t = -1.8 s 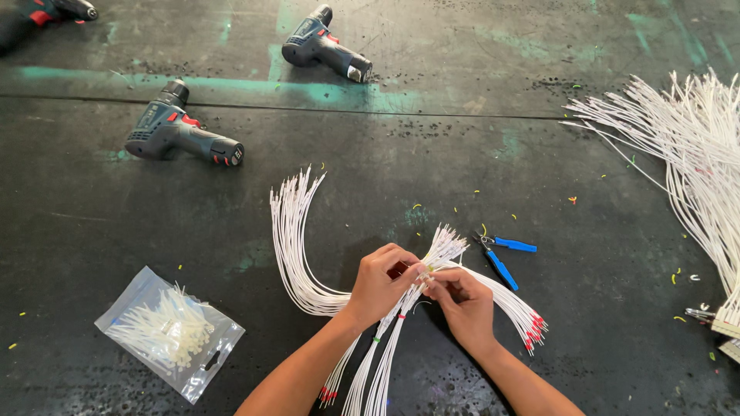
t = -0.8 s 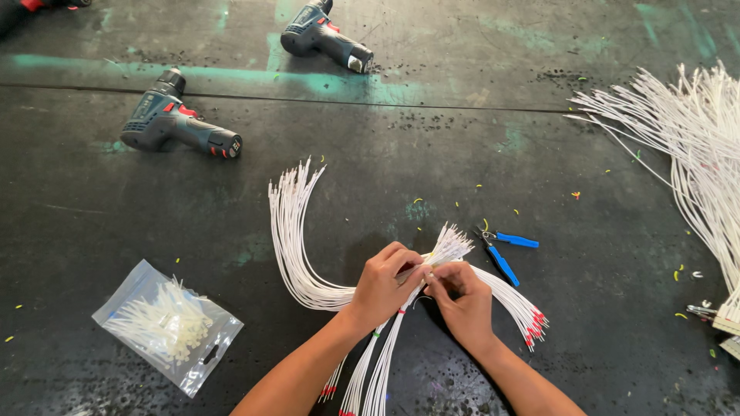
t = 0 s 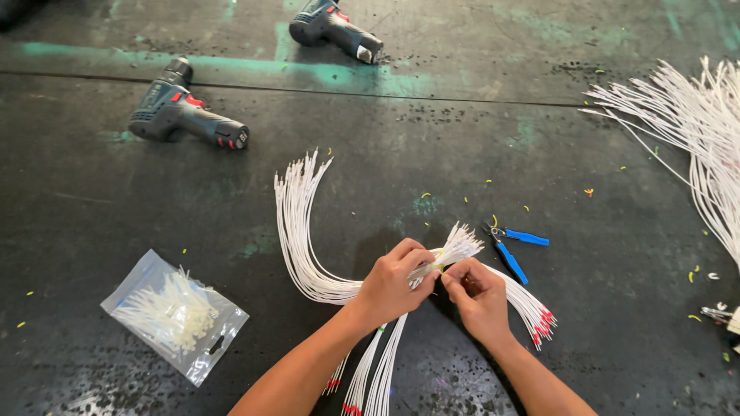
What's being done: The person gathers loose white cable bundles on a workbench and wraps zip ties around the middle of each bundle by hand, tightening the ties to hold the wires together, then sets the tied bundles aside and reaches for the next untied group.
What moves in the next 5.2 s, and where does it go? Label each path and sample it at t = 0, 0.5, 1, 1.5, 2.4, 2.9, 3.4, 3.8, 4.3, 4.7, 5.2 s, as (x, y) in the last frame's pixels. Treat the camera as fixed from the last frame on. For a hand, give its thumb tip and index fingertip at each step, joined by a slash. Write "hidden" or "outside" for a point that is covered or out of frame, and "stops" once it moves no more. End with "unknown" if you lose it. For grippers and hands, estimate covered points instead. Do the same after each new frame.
white wire bundle with plain tips: (324, 288) (322, 289) (324, 284) (324, 280) (336, 200) outside (484, 105) stops
thick red-tipped white wire bundle: (399, 295) (399, 295) (399, 295) (399, 295) (455, 281) (478, 276) (492, 276) (483, 273) (460, 277) (448, 288) (375, 254)
white zip tie: hidden hidden hidden hidden (468, 243) (468, 243) (468, 243) (468, 243) (468, 242) (456, 241) (407, 196)
left hand: (434, 274)/(432, 261) (434, 275)/(437, 261) (435, 276)/(440, 262) (428, 276)/(425, 271) (394, 218)/(389, 210) outside (472, 235)/(487, 213) (387, 277)/(393, 257) (382, 299)/(377, 285) (401, 270)/(396, 251) (372, 229)/(388, 235)
right hand: (445, 278)/(448, 282) (458, 283)/(459, 285) (450, 278)/(446, 293) (450, 280)/(450, 298) (412, 293)/(414, 293) (398, 305)/(406, 306) (397, 307)/(404, 307) (396, 319)/(401, 316) (479, 266)/(481, 255) (452, 271)/(460, 260) (501, 245)/(526, 219)

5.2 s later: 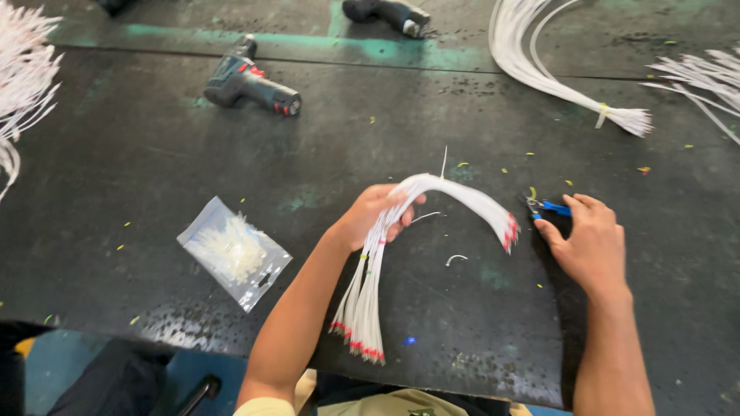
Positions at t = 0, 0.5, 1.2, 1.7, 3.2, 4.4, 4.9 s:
thick red-tipped white wire bundle: (405, 194) (354, 103) (419, 246) (423, 249) (414, 264) (376, 230) (383, 231)
blue-handled wire cutters: (548, 210) (556, 213) (489, 236) (489, 237) (560, 227) stops
white zip tie: (444, 163) (380, 27) (467, 219) (470, 226) (416, 54) stops
left hand: (407, 192)/(423, 200) (354, 97)/(376, 99) (443, 243)/(447, 220) (448, 246)/(453, 222) (348, 250)/(364, 229) (445, 276)/(462, 272) (457, 296)/(460, 301)
right hand: (539, 221)/(569, 196) (542, 217)/(556, 205) (476, 246)/(488, 220) (474, 248)/(486, 208) (468, 260)/(464, 232) (486, 274)/(471, 272) (466, 298)/(458, 272)

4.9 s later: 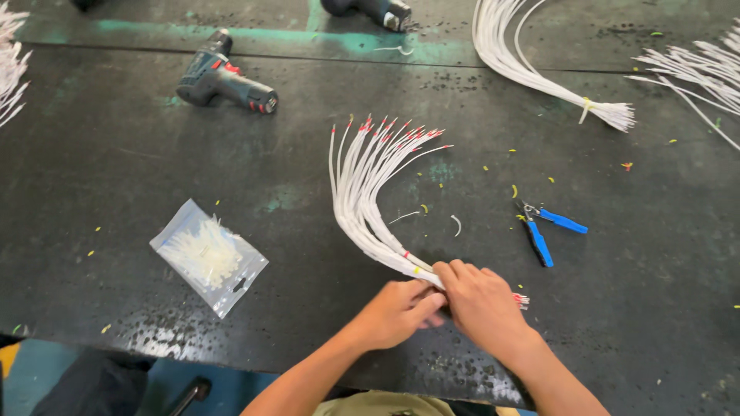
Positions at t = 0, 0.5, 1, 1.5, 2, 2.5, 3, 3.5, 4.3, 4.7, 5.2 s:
thin red-tipped wire bundle with yellow band: hidden hidden hidden (383, 271) (352, 283) (385, 303) (416, 300) (404, 320) (489, 316) (509, 328) (480, 314)
left hand: (438, 298)/(442, 302) (429, 267)/(434, 251) (432, 280)/(421, 275) (362, 273)/(357, 269) (401, 320)/(407, 278) (421, 327)/(413, 319) (314, 272)/(332, 238) (464, 345)/(465, 339) (375, 309)/(369, 303) (426, 323)/(427, 303) (372, 269)/(378, 251)
right hand: (448, 300)/(440, 273) (460, 278)/(453, 254) (451, 283)/(452, 272) (477, 291)/(473, 278) (475, 295)/(472, 287) (498, 343)/(499, 330) (559, 342)/(556, 329) (547, 357)/(541, 337) (644, 329)/(637, 305) (437, 338)/(425, 276) (393, 319)/(392, 278)

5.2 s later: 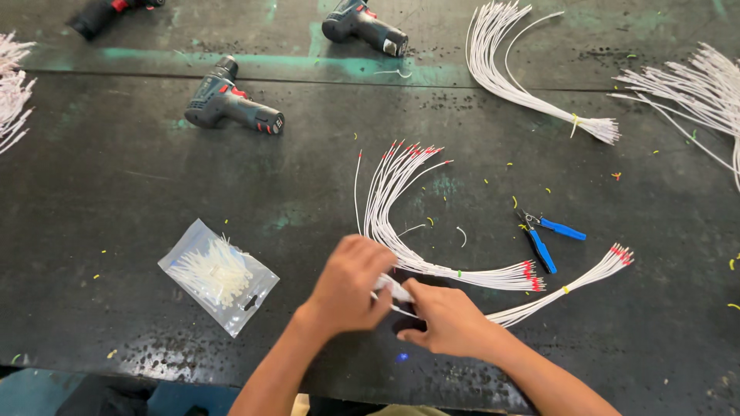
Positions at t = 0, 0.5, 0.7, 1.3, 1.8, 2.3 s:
thin red-tipped wire bundle with yellow band: (491, 321) (503, 323) (507, 326) (528, 322) stops
left hand: (385, 281)/(390, 263) (383, 243)/(408, 243) (411, 259)/(429, 259) (411, 254)/(416, 255) (416, 271)/(415, 266) (419, 274)/(417, 268)
right hand: (404, 332)/(401, 290) (414, 316)/(419, 301) (410, 312)/(416, 296) (434, 283)/(432, 286) (435, 277)/(437, 283) (439, 276)/(436, 286)

